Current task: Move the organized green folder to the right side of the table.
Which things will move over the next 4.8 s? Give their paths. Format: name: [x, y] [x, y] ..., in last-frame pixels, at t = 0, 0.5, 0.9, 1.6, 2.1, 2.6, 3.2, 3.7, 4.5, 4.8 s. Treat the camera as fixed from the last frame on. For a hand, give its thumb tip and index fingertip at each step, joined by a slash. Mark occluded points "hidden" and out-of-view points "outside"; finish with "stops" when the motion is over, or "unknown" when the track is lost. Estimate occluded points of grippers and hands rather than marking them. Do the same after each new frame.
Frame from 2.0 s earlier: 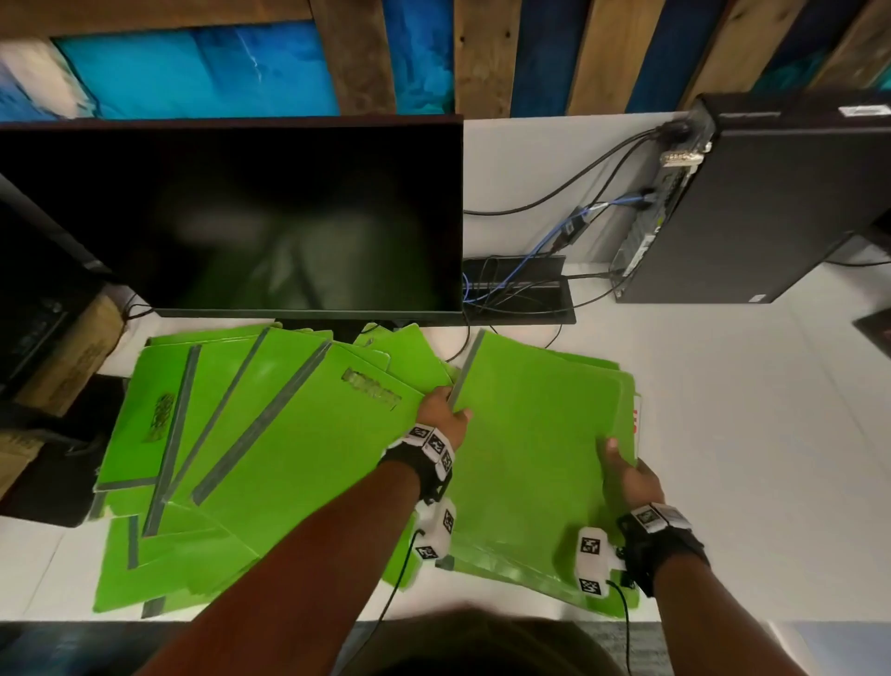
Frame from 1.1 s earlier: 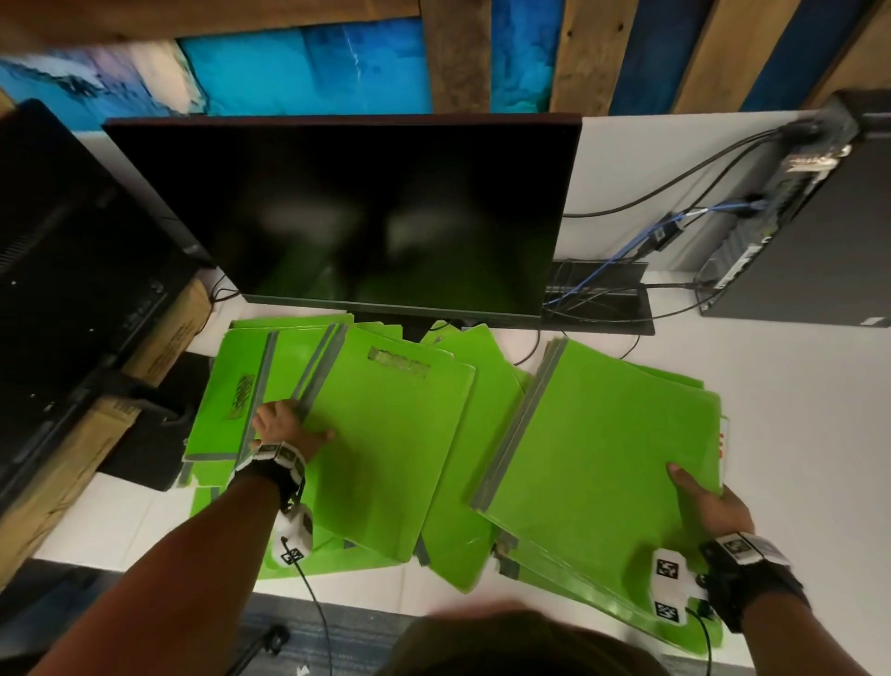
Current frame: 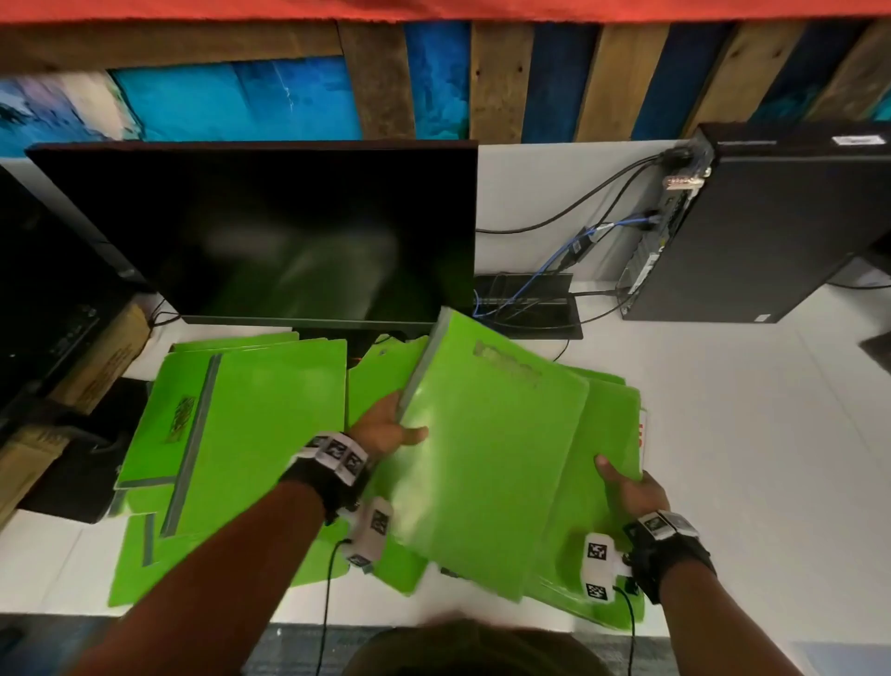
stack of green folders: [585, 488] [541, 482] [538, 480] [543, 478] [543, 481] [548, 477] [539, 477] [538, 478] [609, 488] [542, 482]
green folder with tape strip: [480, 449] [532, 471] [538, 473] [545, 471] [546, 472] [550, 470] [543, 470] [541, 470] hidden hidden
green folder with chipped edge: [262, 435] [262, 435] [262, 435] [276, 437] [231, 417] [274, 404] [338, 425] [295, 462] [518, 424] [539, 452]
left hand: [431, 433]/[420, 399] [479, 441]/[441, 410] [435, 416]/[412, 393] [236, 492]/[181, 479] [202, 468]/[181, 474] [296, 440]/[284, 468] [353, 478]/[338, 472] [270, 519]/[254, 471] [465, 442]/[447, 390] [480, 456]/[462, 410]
right hand: [596, 456]/[613, 472] [602, 454]/[608, 471] [592, 452]/[609, 476] [593, 451]/[620, 480] [592, 452]/[616, 482] [594, 453]/[616, 481] [596, 455]/[616, 477] [596, 457]/[615, 476] [600, 455]/[608, 473] [622, 440]/[613, 474]

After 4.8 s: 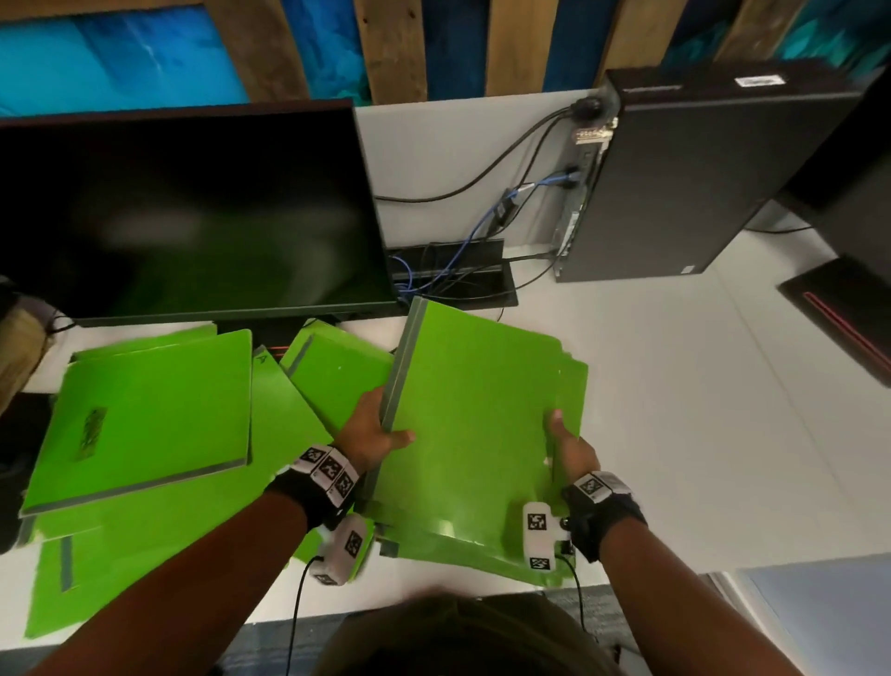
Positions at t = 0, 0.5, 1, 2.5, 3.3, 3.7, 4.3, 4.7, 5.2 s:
green folder with chipped edge: [471, 425] [484, 441] [490, 441] [481, 437] [491, 438] [486, 437] hidden hidden hidden
green folder with scribbled-out label: [150, 415] [150, 415] [211, 446] [234, 452] [241, 503] [226, 454] [460, 432] [484, 436] [480, 437]
plain green folder with grey spine: [337, 379] [337, 379] [337, 379] [337, 379] [337, 379] [337, 379] [337, 379] [337, 379] [314, 449]
left hand: [414, 435]/[394, 391] [310, 430]/[276, 402] [280, 515]/[298, 478] [172, 418]/[161, 378] [229, 444]/[206, 410] [166, 423]/[177, 392] [416, 372]/[400, 361] [434, 385]/[411, 361] [304, 427]/[265, 396]
right hand: [552, 404]/[551, 437] [525, 415]/[544, 439] [524, 415]/[548, 446] [510, 413]/[542, 447] [532, 413]/[549, 439] [536, 415]/[548, 429] [588, 411]/[564, 440] [583, 409]/[559, 437] [555, 404]/[558, 444]

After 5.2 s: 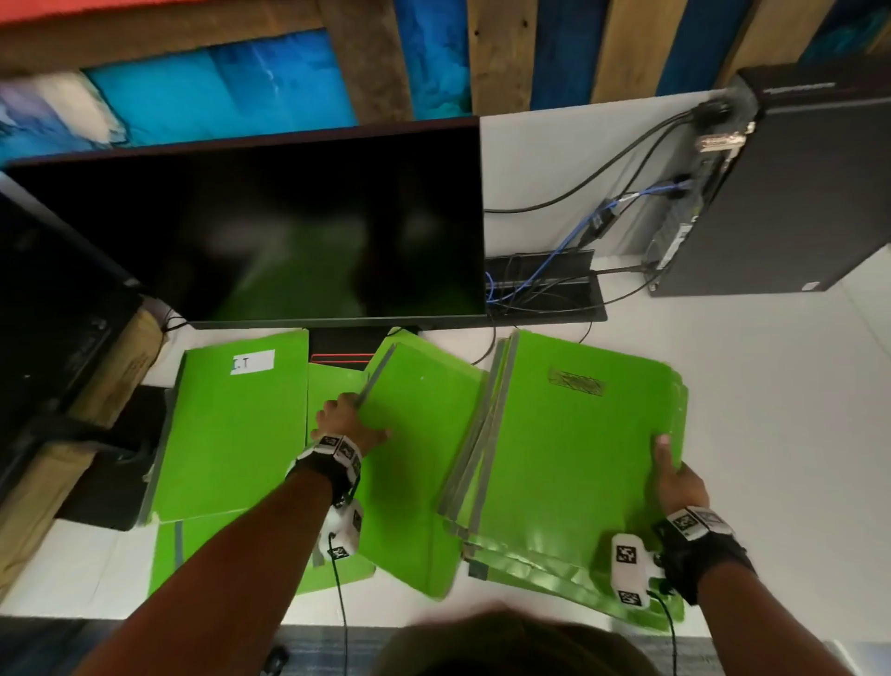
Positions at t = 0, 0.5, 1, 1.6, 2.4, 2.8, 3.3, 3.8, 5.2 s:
stack of green folders: [574, 474] [576, 473] [550, 457] [542, 474] [585, 488] [564, 487] [538, 476] [545, 466] [544, 469]
green folder with scribbled-out label: [578, 463] [581, 465] [559, 444] [549, 461] [592, 465] hidden hidden hidden hidden
plain green folder with grey spine: [406, 460] [333, 455] [247, 478] [235, 489] [397, 485] [519, 493] [537, 484] [525, 475] [522, 481]
green folder labeled I.T: [234, 425] [234, 425] [234, 425] [227, 384] [474, 362] [534, 449] hidden hidden hidden
green folder labeled H.R: hidden hidden hidden hidden [255, 431] [255, 431] [255, 431] [263, 439] [259, 450]
left hand: [391, 435]/[354, 401] [297, 419]/[265, 404] [203, 474]/[165, 487] [197, 479]/[176, 476] [387, 423]/[384, 392] [468, 415]/[434, 415] [465, 453]/[448, 430] [280, 474]/[221, 515] [218, 492]/[210, 486]
right hand: [659, 432]/[657, 474] [654, 433]/[661, 487] [622, 429]/[622, 492] [599, 426]/[632, 491] [627, 435]/[625, 481] [608, 425]/[615, 466] [614, 431]/[613, 482] [612, 430]/[623, 487] [618, 437]/[635, 462]

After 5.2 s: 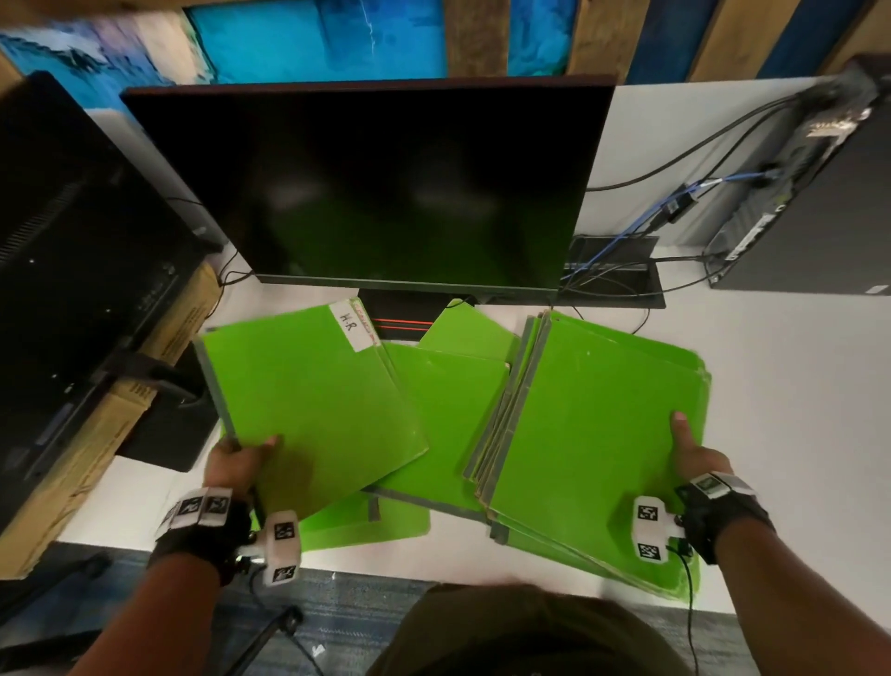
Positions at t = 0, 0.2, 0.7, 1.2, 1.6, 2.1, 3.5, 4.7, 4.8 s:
stack of green folders: [596, 446] [595, 445] [647, 455] [604, 451] [596, 444] [594, 442] [628, 455] [633, 479] [631, 462]
plain green folder with grey spine: [601, 446] [598, 446] [664, 426] hidden hidden hidden hidden hidden hidden
green folder labeled H.R: [313, 407] [324, 417] [535, 443] [596, 432] [601, 429] [595, 427] [634, 445] [650, 451] [653, 442]
plain green folder with grey spine: [448, 418] [448, 418] [448, 418] [448, 418] [429, 424] [420, 409] [411, 406] [741, 426] [667, 430]
left hand: [278, 442]/[269, 436] [271, 459]/[271, 454] [482, 440]/[480, 412] [551, 424]/[509, 389] [373, 439]/[326, 448] [383, 462]/[375, 446] [360, 422]/[348, 413] [497, 369]/[493, 328] [503, 374]/[501, 347]
right hand: [680, 418]/[689, 446] [677, 420]/[684, 458] [683, 408]/[679, 461] [679, 406]/[671, 459] [663, 415]/[665, 466] [663, 416]/[679, 465] [703, 422]/[707, 444] [678, 404]/[672, 441] [688, 402]/[673, 439]

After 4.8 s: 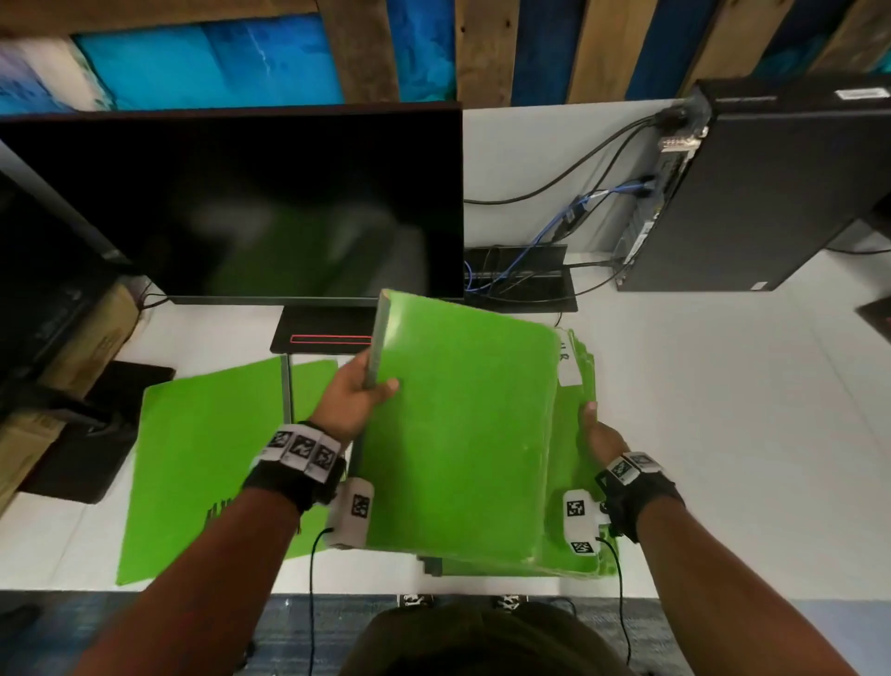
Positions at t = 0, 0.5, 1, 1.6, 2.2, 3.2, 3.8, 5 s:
stack of green folders: [543, 460] [503, 451] [537, 449] [508, 445] [516, 444] [514, 445] [519, 443] [525, 464]
green folder labeled H.R: [564, 439] [574, 408] [547, 435] hidden hidden hidden hidden hidden
plain green folder with grey spine: [457, 425] [487, 440] [420, 425] [510, 428] [517, 420] [516, 422] [521, 418] [541, 421]
green folder with black scribble: [202, 460] [202, 460] [202, 460] [202, 460] [209, 458] [273, 430] [294, 468] [406, 318]
left hand: [402, 383]/[400, 356] [428, 395]/[424, 380] [349, 396]/[348, 382] [463, 392]/[437, 345] [233, 502]/[293, 460] [185, 365]/[167, 388] [247, 474]/[186, 486] [330, 307]/[317, 261]
right hand: [588, 399]/[583, 435] [588, 397]/[579, 432] [576, 407]/[580, 439] [569, 404]/[576, 427] [561, 406]/[582, 435] [543, 403]/[590, 450] [562, 408]/[589, 446] [563, 407]/[579, 434]

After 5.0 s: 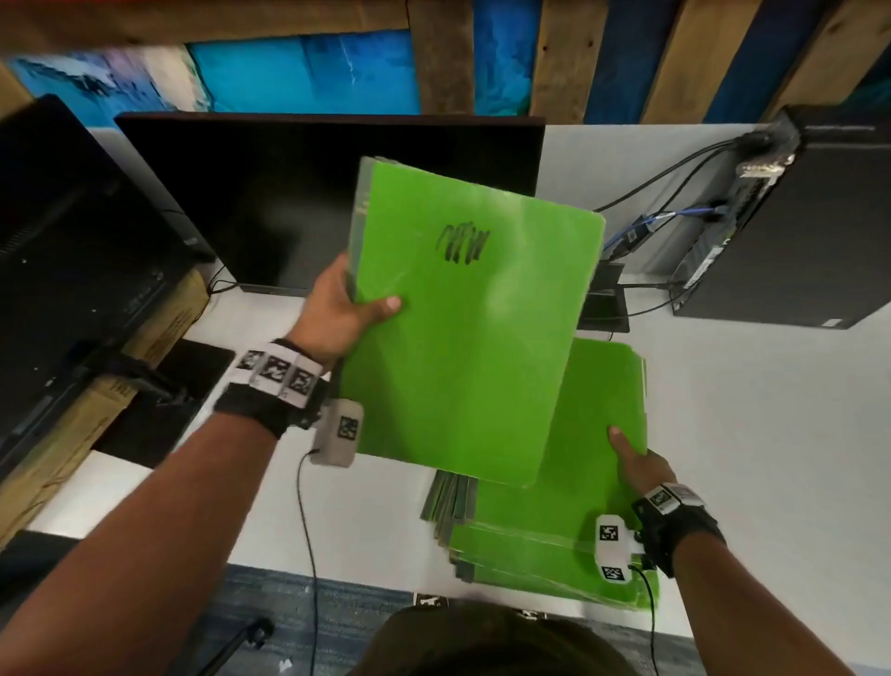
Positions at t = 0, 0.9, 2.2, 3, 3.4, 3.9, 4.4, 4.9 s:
stack of green folders: [564, 481] [545, 459] [550, 373] [501, 384] [493, 390] [497, 392] [498, 402] [503, 406]
green folder with black scribble: [466, 323] [555, 442] [557, 374] [489, 407] [479, 413] [484, 421] [489, 432] [495, 445]
left hand: [396, 307]/[388, 262] [496, 401]/[467, 386] [484, 360]/[459, 312] [397, 277]/[399, 256] [394, 299]/[419, 281] [406, 289]/[411, 267] [409, 302]/[421, 283] [393, 294]/[422, 289]
right hand: [610, 427]/[622, 458] [622, 423]/[619, 446] [601, 413]/[648, 363] [644, 306]/[604, 313] [615, 306]/[631, 285] [623, 309]/[611, 292] [627, 329]/[597, 310] [675, 336]/[603, 315]

